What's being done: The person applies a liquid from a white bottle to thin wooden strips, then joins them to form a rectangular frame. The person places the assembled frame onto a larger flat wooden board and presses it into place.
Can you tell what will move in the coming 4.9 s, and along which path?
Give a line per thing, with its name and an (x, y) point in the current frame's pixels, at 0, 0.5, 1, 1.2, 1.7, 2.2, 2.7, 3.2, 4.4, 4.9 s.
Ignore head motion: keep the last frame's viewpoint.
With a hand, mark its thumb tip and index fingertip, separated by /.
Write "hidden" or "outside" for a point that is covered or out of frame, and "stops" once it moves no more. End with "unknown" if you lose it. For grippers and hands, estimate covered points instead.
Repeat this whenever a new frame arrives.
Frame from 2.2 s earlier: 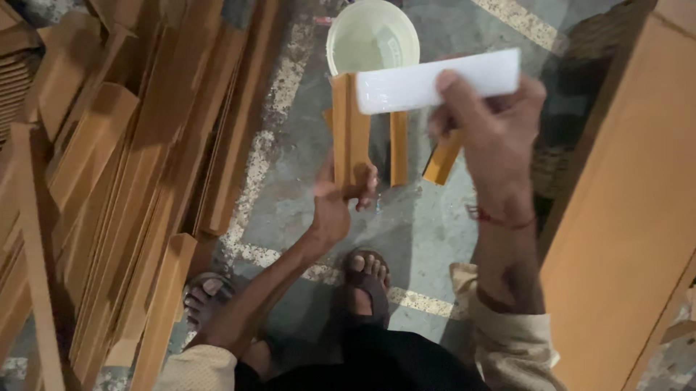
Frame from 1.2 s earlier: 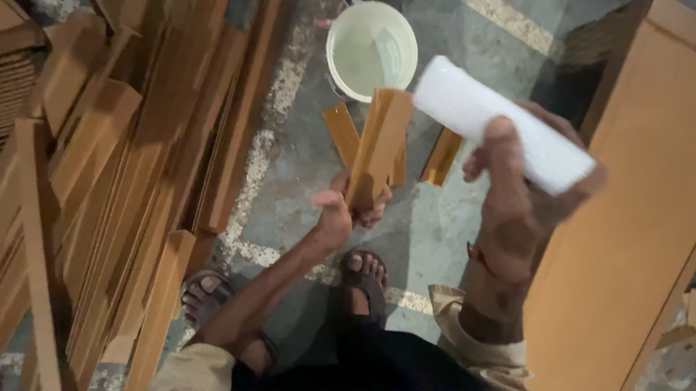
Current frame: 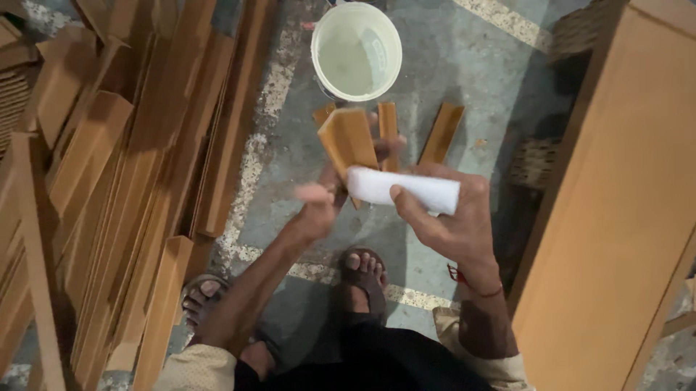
white foam strip: (403, 190) (409, 189) (418, 190) (423, 147) (392, 154) (388, 220) (392, 173) (418, 174) (407, 212) (437, 200)
short brown angled strip: (353, 154) (350, 162) (348, 165) (347, 167) (352, 177) (341, 155) (342, 150) (333, 157) (326, 146) (340, 156)
left hand: (303, 194)/(365, 130) (300, 134)/(361, 114) (303, 134)/(352, 117) (307, 136)/(354, 121) (317, 135)/(359, 124) (303, 129)/(346, 115) (299, 121)/(345, 105) (290, 121)/(339, 103) (279, 114)/(328, 99) (303, 124)/(337, 120)
right hand: (395, 190)/(399, 180) (399, 188)/(400, 173) (405, 194)/(407, 182) (411, 146)/(432, 119) (383, 155)/(382, 136) (384, 227)/(379, 214) (380, 178)/(384, 160) (402, 174)/(408, 158) (390, 214)/(393, 194) (404, 200)/(412, 181)

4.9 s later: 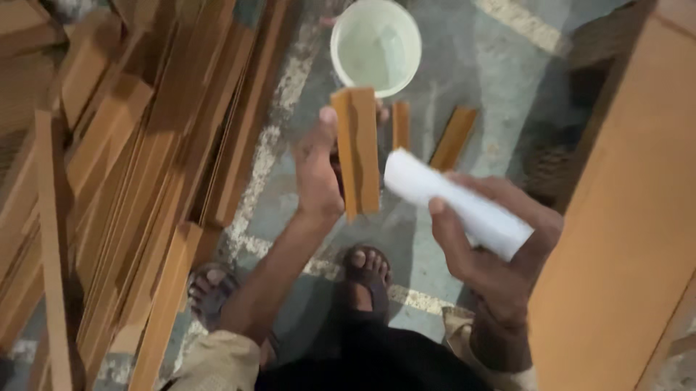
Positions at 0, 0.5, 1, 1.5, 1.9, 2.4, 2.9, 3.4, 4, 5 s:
white foam strip: (458, 204) (416, 163) (417, 161) (408, 172) (449, 188) (428, 155) (406, 192) (430, 158) (405, 209) (405, 203)
short brown angled strip: (358, 152) (371, 170) (372, 171) (365, 168) (371, 158) (378, 176) (369, 172) (376, 173) stops
left hand: (323, 118)/(358, 116) (364, 138)/(376, 121) (365, 143)/(369, 125) (361, 145)/(360, 127) (342, 131)/(353, 144) (366, 143)/(376, 129) (363, 156)/(365, 137) (357, 148)/(368, 133) (366, 150)/(372, 136) (356, 142)/(377, 130)
right hand: (423, 202)/(433, 183) (401, 161)/(413, 140) (405, 150)/(419, 132) (395, 174)/(405, 152) (428, 183)/(440, 159) (412, 147)/(430, 129) (392, 194)/(397, 176) (413, 153)/(428, 131) (391, 209)/(397, 190) (397, 206)/(401, 189)

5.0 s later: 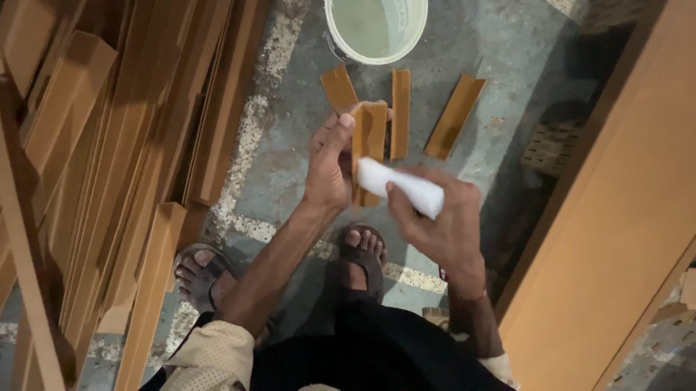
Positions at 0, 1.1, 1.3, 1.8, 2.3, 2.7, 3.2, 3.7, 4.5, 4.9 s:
white foam strip: (400, 186) outside outside (440, 69) (382, 146) (389, 164) (380, 172) (380, 113) (385, 171) (384, 146)
short brown angled strip: (370, 151) (329, 137) (330, 132) (327, 122) (333, 106) (334, 113) (336, 119) (352, 137) (331, 119) (329, 117)
left hand: (346, 119)/(369, 106) (275, 98)/(310, 85) (274, 99)/(308, 83) (269, 88)/(301, 66) (294, 85)/(310, 52) (298, 87)/(316, 54) (299, 89)/(321, 65) (322, 90)/(341, 72) (298, 82)/(318, 62) (290, 79)/(313, 59)
right hand: (392, 189)/(395, 170) (382, 7)/outside outside (428, 79)/(427, 63) (371, 147)/(375, 127) (373, 162)/(375, 143) (369, 177)/(367, 151) (369, 115)/(375, 95) (374, 172)/(376, 151) (376, 153)/(383, 127)

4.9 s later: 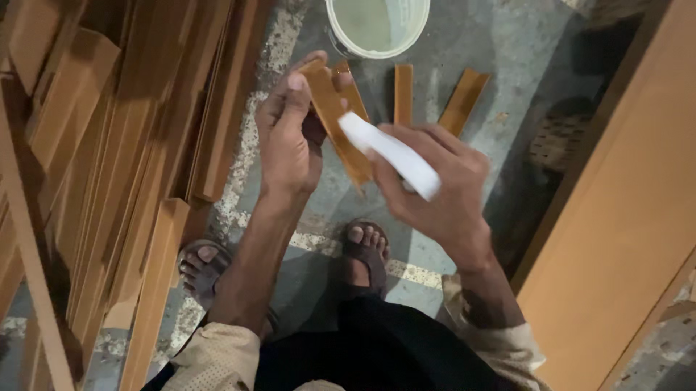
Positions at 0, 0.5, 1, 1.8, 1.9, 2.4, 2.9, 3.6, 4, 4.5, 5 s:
white foam strip: (390, 153) (416, 178) (442, 211) (390, 190) (392, 204) (398, 200) (402, 105) (396, 188) (444, 192) (394, 208) (388, 205)
short brown angled strip: (335, 122) (328, 121) (327, 113) (326, 116) (330, 120) (349, 128) (374, 153) (364, 140) (361, 148) (357, 135) (339, 125)
left hand: (295, 84)/(319, 62) (280, 80)/(305, 56) (273, 74)/(302, 49) (279, 79)/(307, 49) (277, 79)/(303, 47) (314, 93)/(336, 65) (360, 123)/(376, 97) (349, 119)/(368, 90) (336, 108)/(357, 85) (332, 97)/(347, 74) (294, 86)/(315, 63)
right hand: (382, 160)/(390, 134) (396, 175)/(405, 151) (417, 197)/(424, 176) (382, 195)/(385, 173) (385, 204)/(389, 185) (384, 188)/(392, 172) (388, 106)/(407, 69) (383, 192)/(384, 168) (419, 189)/(433, 158) (384, 205)/(388, 188) (380, 205)/(384, 187)

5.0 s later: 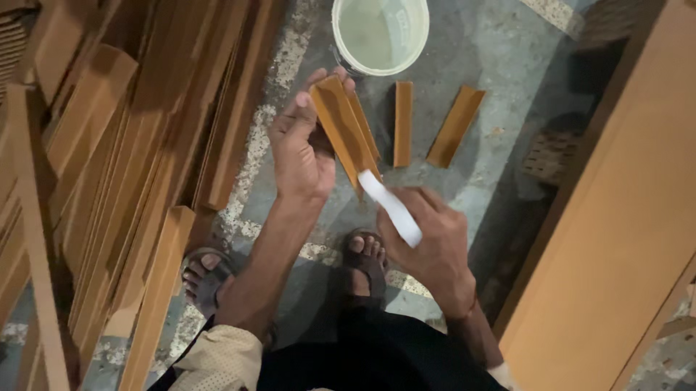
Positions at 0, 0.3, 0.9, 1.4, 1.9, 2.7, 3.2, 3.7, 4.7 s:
white foam strip: (390, 207) (469, 199) (463, 21) (435, 20) (445, 27) stops
short brown angled strip: (344, 133) (327, 131) (327, 132) (326, 124) (370, 110) (427, 140) (401, 137) (390, 148) (469, 142)
left hand: (301, 96)/(322, 75) (270, 88)/(292, 62) (260, 88)/(287, 66) (264, 86)/(287, 64) (333, 103)/(341, 71) (408, 168)/(426, 119) (399, 138)/(409, 142) (385, 125)/(394, 126) (462, 165)/(458, 136)
right hand: (383, 209)/(386, 191) (456, 206)/(468, 186) (484, 20)/(464, 22) (454, 9)/(451, 6) (370, 184)/(410, 119) (403, 170)/(426, 141) (402, 163)/(415, 149) (398, 181)/(406, 176) (453, 177)/(458, 176)

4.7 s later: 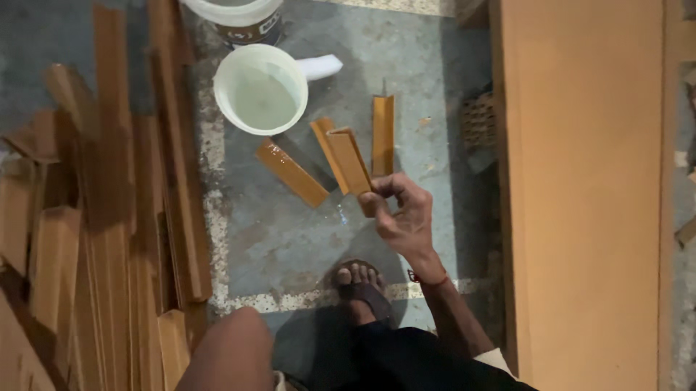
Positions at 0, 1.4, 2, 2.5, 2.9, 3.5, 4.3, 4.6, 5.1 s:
short brown angled strip: (350, 163) (288, 175) (288, 178) (413, 138) (396, 133) stops
short brown angled strip: (383, 136) (383, 136) (383, 136) (383, 136) (383, 136) (341, 170) (331, 185) (322, 186) (319, 193)
left hand: (339, 193)/(330, 167) (306, 183)/(308, 175) (302, 181)/(306, 179) (359, 191)/(346, 170) (343, 190)/(345, 181) (341, 184)/(341, 172) (340, 194)/(343, 181) (336, 187)/(342, 180) (308, 175)/(315, 177)
right hand: (366, 191)/(370, 188) (332, 204)/(338, 190) (328, 200)/(334, 197) (416, 170)/(424, 159) (357, 175)/(389, 147) (366, 206)/(366, 185) (347, 208)/(349, 190) (344, 202)/(349, 198) (331, 213)/(335, 190)

